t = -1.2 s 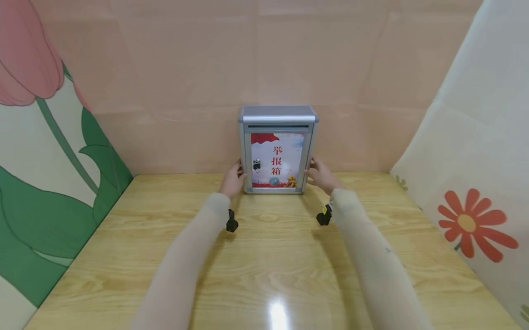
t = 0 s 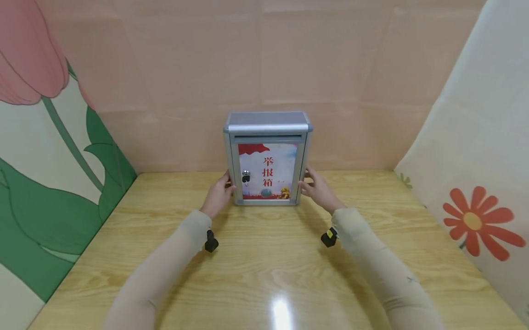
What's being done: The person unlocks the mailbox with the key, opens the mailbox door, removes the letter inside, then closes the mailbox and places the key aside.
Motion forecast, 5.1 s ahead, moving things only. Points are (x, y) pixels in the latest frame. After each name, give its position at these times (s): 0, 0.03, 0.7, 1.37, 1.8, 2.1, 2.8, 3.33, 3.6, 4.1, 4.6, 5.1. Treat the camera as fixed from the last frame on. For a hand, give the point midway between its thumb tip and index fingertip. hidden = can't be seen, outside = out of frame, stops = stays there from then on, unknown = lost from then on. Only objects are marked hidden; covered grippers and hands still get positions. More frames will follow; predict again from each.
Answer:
left hand: (243, 177) (243, 177) (242, 199) stops
right hand: (309, 172) (309, 172) (310, 198) (310, 198) (310, 198) (313, 201) (258, 177) (255, 177) (253, 177) (254, 178) (253, 180) (257, 187)

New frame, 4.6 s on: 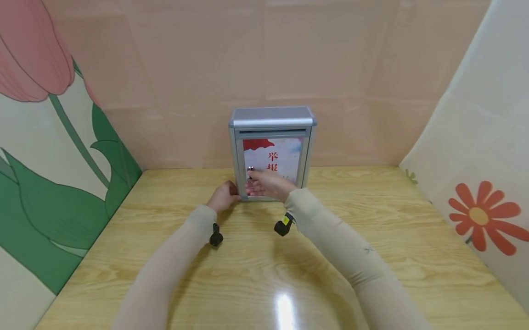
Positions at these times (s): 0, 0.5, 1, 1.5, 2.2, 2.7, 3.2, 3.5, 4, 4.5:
black-headed key: (251, 174) (253, 182) (270, 197) (285, 203) stops
light blue envelope: hidden hidden (267, 149) (267, 149) (267, 149) (271, 160) (272, 165) (258, 161) (167, 119) (211, 187)
left hand: (247, 194) (248, 194) (248, 194) (247, 194) (275, 172) (272, 162) (274, 168) (245, 163) (179, 140) (209, 192)
right hand: (257, 176) (262, 183) (280, 199) (297, 206) stops

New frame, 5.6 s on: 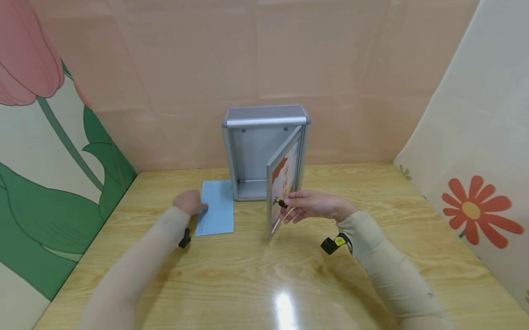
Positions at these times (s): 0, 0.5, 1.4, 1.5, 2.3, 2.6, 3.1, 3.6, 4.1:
black-headed key: (282, 204) (282, 204) (264, 196) (253, 187) (246, 171) (245, 171) (245, 172) (239, 177) (264, 203)
left hand: (212, 205) (239, 181) stops
right hand: (292, 206) (293, 206) (273, 196) (264, 188) (252, 175) (252, 178) (253, 174) (250, 178) (276, 203)

